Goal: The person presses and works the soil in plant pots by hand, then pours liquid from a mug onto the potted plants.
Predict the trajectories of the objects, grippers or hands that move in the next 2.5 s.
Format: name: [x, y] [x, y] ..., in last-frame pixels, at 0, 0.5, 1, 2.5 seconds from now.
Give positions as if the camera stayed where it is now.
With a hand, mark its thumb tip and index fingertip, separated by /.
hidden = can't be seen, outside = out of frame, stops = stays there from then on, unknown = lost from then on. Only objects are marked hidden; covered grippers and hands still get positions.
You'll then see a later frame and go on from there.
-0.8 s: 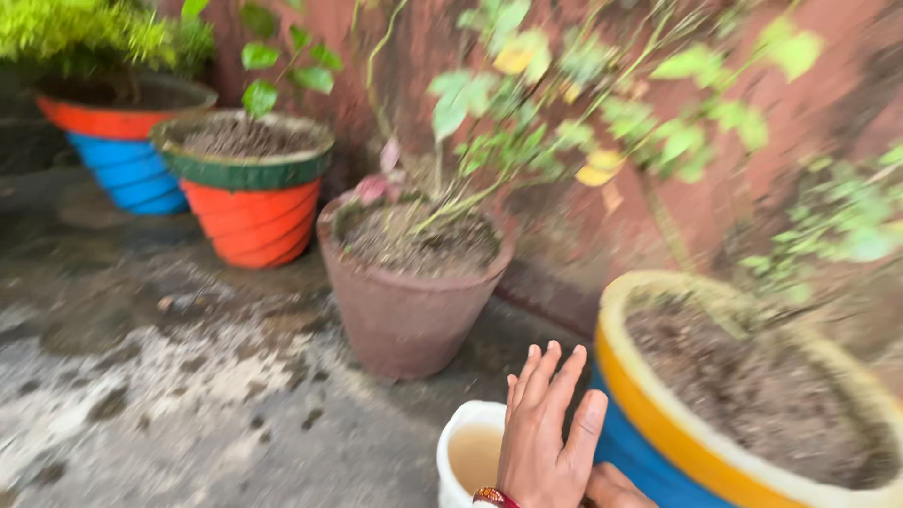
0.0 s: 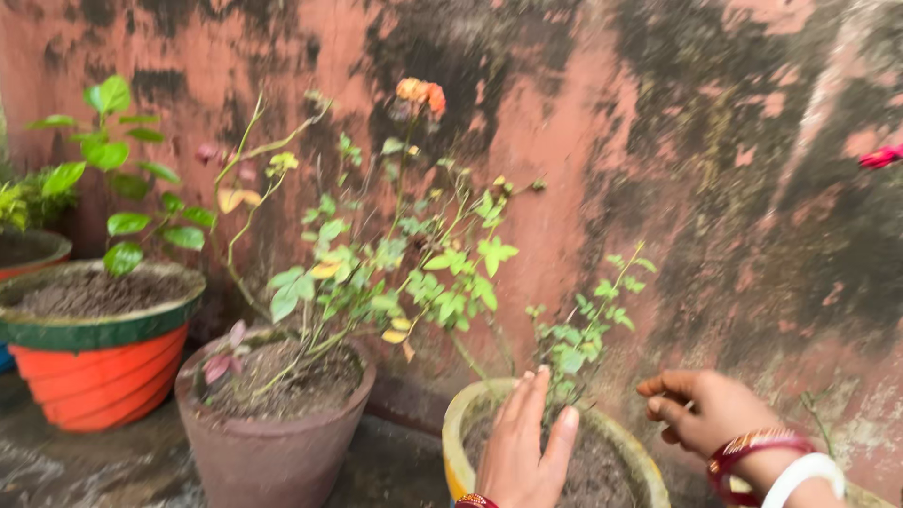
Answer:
left hand: [570, 412]/[541, 368] [619, 427]/[586, 337] [582, 452]/[583, 362] [573, 413]/[590, 378]
right hand: [648, 401]/[642, 391] [625, 417]/[628, 384] [592, 420]/[596, 370] [589, 401]/[591, 384]

